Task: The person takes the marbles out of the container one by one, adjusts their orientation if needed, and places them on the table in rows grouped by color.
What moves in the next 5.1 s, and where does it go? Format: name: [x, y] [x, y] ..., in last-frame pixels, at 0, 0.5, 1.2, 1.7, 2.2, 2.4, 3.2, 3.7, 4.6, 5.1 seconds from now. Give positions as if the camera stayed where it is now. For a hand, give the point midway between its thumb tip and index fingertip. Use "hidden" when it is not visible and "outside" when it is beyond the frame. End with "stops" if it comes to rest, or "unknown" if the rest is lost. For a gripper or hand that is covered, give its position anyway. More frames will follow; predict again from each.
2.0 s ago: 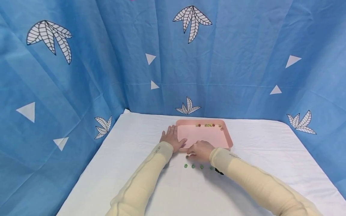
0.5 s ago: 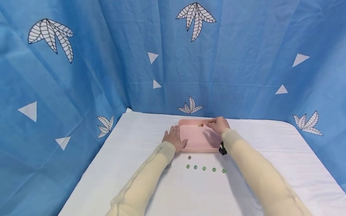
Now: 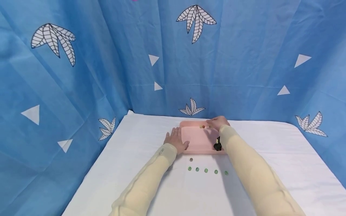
red glass marble: [203, 127] [203, 127] hidden hidden hidden hidden [210, 124] [213, 128] [213, 146] [212, 152]
right hand: [207, 122] [204, 125] [205, 127] [206, 127] [206, 128] [205, 126] [207, 125] [210, 132] [210, 148] [208, 154]

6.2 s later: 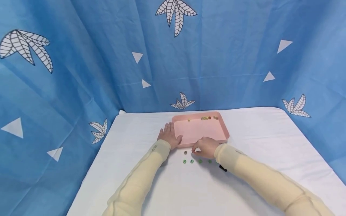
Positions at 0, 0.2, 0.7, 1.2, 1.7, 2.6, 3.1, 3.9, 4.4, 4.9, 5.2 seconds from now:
right hand: [191, 154] [190, 154] [191, 154] [191, 154] [192, 154] [194, 148] [201, 124] [209, 116] stops

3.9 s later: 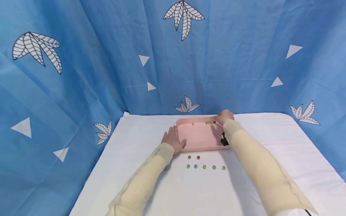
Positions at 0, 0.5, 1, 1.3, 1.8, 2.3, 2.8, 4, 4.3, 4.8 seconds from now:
red glass marble: [215, 122] [215, 122] hidden hidden hidden hidden hidden [217, 130] [215, 139] [209, 153]
right hand: [214, 120] [215, 121] [217, 118] [217, 120] [215, 122] [215, 122] [211, 121] [214, 132] [212, 140] [207, 155]

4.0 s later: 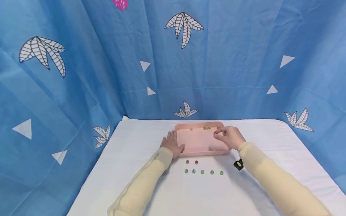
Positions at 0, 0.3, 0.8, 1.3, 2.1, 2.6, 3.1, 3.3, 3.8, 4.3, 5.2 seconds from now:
red glass marble: [215, 134] [213, 143] [208, 157] [205, 162] stops
right hand: [212, 136] [211, 144] [206, 159] [204, 164] [203, 165] [203, 165] [208, 152] [212, 143] [219, 132] stops

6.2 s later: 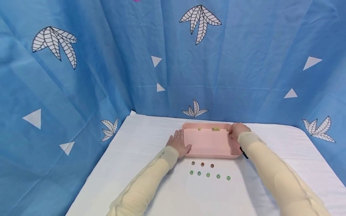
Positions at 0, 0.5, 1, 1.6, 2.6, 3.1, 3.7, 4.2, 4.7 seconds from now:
brownish red glass marble: [229, 132] [229, 133] [235, 135] [233, 146] [225, 162] [222, 164] stops
right hand: [228, 135] [228, 135] [233, 136] [231, 148] [223, 164] [220, 167] [219, 167] [219, 166] [234, 143]

